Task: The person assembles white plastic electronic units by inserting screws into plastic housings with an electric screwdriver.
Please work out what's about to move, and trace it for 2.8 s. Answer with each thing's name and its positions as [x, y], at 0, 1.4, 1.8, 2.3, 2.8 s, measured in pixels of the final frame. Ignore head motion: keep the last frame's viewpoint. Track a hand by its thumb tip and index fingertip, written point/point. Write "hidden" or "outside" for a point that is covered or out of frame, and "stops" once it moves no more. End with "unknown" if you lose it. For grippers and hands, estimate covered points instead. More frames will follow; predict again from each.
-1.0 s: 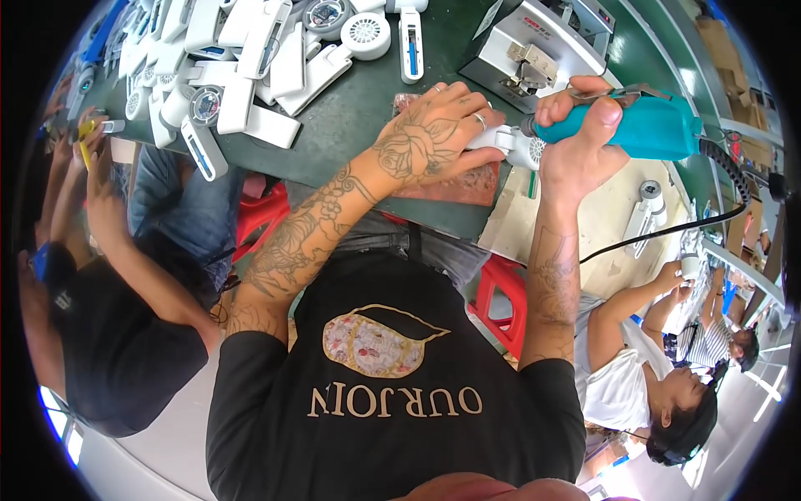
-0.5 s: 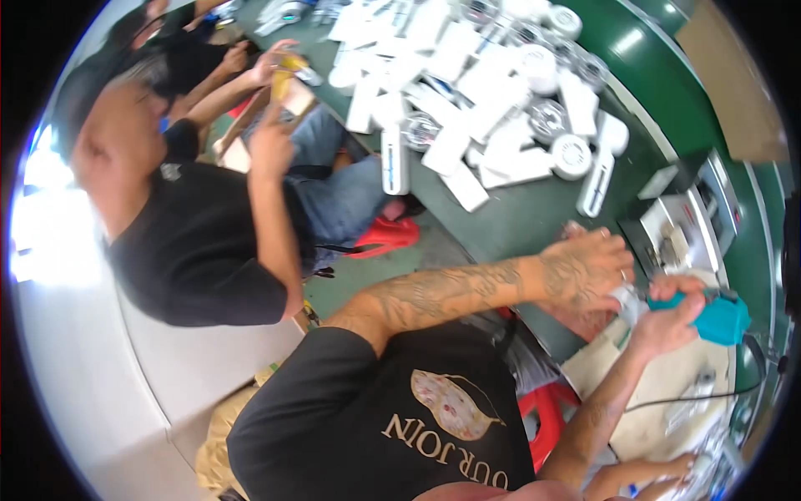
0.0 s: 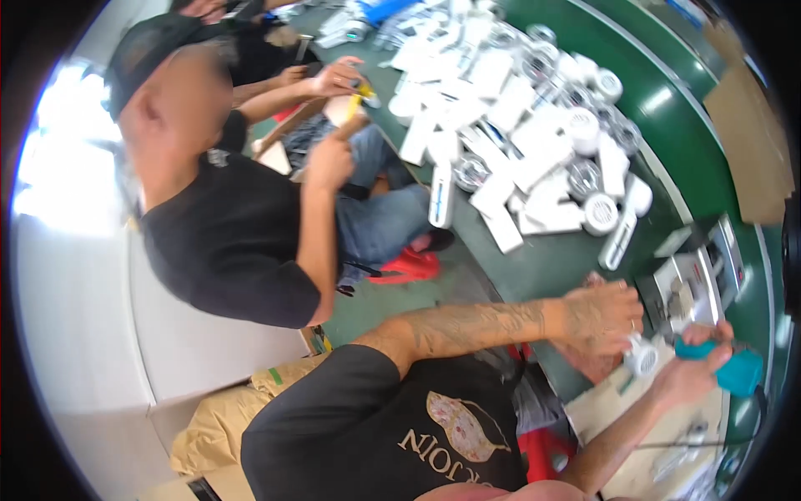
teal electric screwdriver: [726, 363] [695, 364] [694, 352] [690, 353] [672, 436]
white plastic handheld fan housing: [633, 347] [624, 323] [625, 313] [624, 330] [437, 38]
left hand: [618, 349]/[627, 329] [616, 323]/[632, 307] [616, 318]/[625, 301] [612, 340]/[627, 321] [438, 57]/[417, 44]
right hand: [723, 339]/[719, 314] [690, 342]/[681, 320] [685, 337]/[675, 317] [694, 349]/[678, 334] [663, 461]/[674, 423]

